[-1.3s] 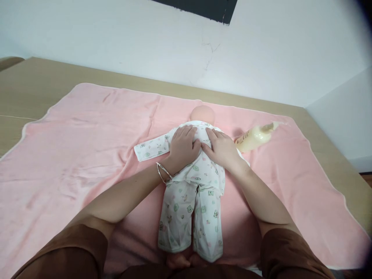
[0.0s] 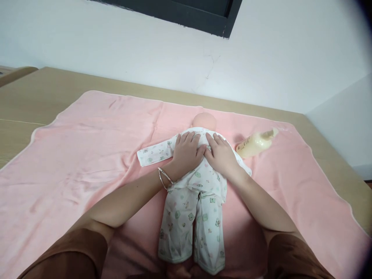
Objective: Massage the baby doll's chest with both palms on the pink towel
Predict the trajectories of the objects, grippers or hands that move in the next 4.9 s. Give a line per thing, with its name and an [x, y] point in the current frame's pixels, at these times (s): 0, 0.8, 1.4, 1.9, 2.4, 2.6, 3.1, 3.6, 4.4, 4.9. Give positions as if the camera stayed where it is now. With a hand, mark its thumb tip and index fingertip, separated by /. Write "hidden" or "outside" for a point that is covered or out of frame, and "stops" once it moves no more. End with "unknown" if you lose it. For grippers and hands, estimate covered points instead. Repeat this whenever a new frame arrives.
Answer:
left hand: [203, 145]/[201, 137] [200, 145]/[201, 136] [202, 146]/[200, 141] [202, 145]/[201, 137] [203, 144]/[201, 136] [202, 144]/[201, 135] [202, 147]/[203, 148] [200, 145]/[202, 143] [202, 148]/[201, 147] [200, 144]/[199, 135]
right hand: [206, 148]/[207, 134] [206, 148]/[203, 134] [205, 150]/[206, 140] [204, 148]/[205, 136] [204, 148]/[206, 134] [204, 148]/[206, 134] [204, 154]/[205, 142] [203, 153]/[205, 139] [205, 156]/[207, 146] [202, 151]/[206, 135]

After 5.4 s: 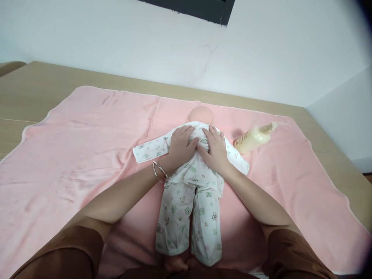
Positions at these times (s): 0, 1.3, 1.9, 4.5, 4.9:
baby doll in white patterned pajamas: [193, 177] [193, 178] [194, 177] [175, 197] [175, 197]
left hand: [196, 137]/[196, 129] [190, 131]/[196, 131] [193, 135]/[194, 128] unknown
right hand: [199, 145]/[202, 130] [194, 150]/[191, 136] [210, 139]/[203, 127] [223, 222]/[190, 184] unknown

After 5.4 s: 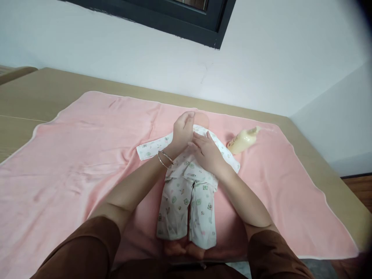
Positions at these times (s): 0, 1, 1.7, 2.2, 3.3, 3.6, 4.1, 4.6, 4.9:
left hand: [193, 114]/[197, 116] [187, 130]/[193, 131] [187, 129]/[193, 132] [183, 128]/[191, 131] [194, 139]/[191, 131] [195, 139]/[196, 134] [195, 140]/[193, 133] [197, 148]/[201, 141] [198, 143]/[196, 132]
right hand: [189, 145]/[186, 147] [187, 154]/[187, 140] [194, 143]/[189, 133] [187, 155]/[187, 142] [202, 139]/[205, 135] [203, 140]/[204, 132] [202, 141]/[204, 137] [202, 149]/[203, 140] [202, 142]/[204, 133]

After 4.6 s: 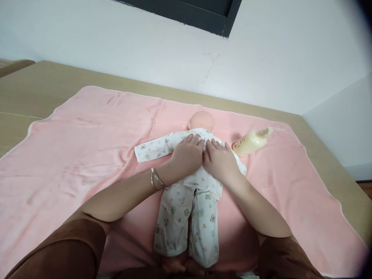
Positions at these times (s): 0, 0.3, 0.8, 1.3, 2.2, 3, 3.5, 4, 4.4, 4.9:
left hand: [200, 150]/[204, 142] [201, 143]/[199, 132] [200, 145]/[197, 133] [200, 144]/[197, 131] [201, 144]/[200, 132] [199, 145]/[199, 133] [200, 144]/[198, 132] [203, 149]/[198, 136] [202, 141]/[198, 130] [201, 142]/[198, 131]
right hand: [206, 151]/[207, 140] [206, 143]/[208, 132] [207, 147]/[207, 143] [206, 144]/[209, 133] [206, 143]/[205, 129] [205, 147]/[205, 132] [205, 140]/[207, 128] [206, 146]/[209, 136] [206, 140]/[210, 132] [206, 140]/[209, 132]

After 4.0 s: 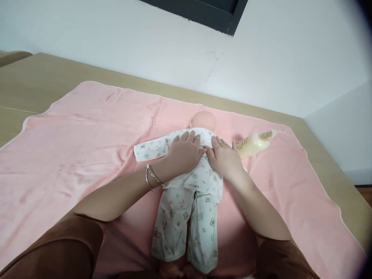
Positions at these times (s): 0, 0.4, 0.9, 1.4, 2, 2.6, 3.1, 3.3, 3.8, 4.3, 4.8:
left hand: [204, 150]/[199, 137] [203, 142]/[199, 131] [202, 142]/[200, 131] [202, 142]/[200, 132] [194, 136]/[195, 126] [196, 136]/[196, 127] [195, 136]/[197, 129] [195, 137]/[197, 130] [198, 139]/[201, 131] [230, 142]/[230, 139] [249, 123]/[272, 134]
right hand: [207, 147]/[210, 137] [207, 141]/[211, 132] [207, 141]/[211, 133] [209, 141]/[210, 134] [199, 151]/[196, 137] [200, 149]/[198, 135] [199, 150]/[196, 137] [199, 150]/[196, 138] [208, 153]/[199, 146] [225, 151]/[220, 144] [258, 132]/[263, 120]

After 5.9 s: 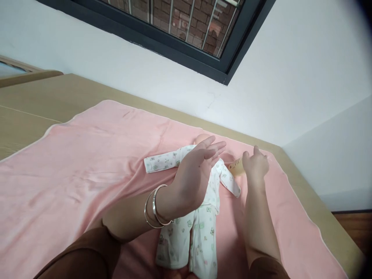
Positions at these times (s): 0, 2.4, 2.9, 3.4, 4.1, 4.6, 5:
baby doll in white patterned pajamas: [194, 211] [194, 211] [194, 211] [194, 211] [195, 197] stops

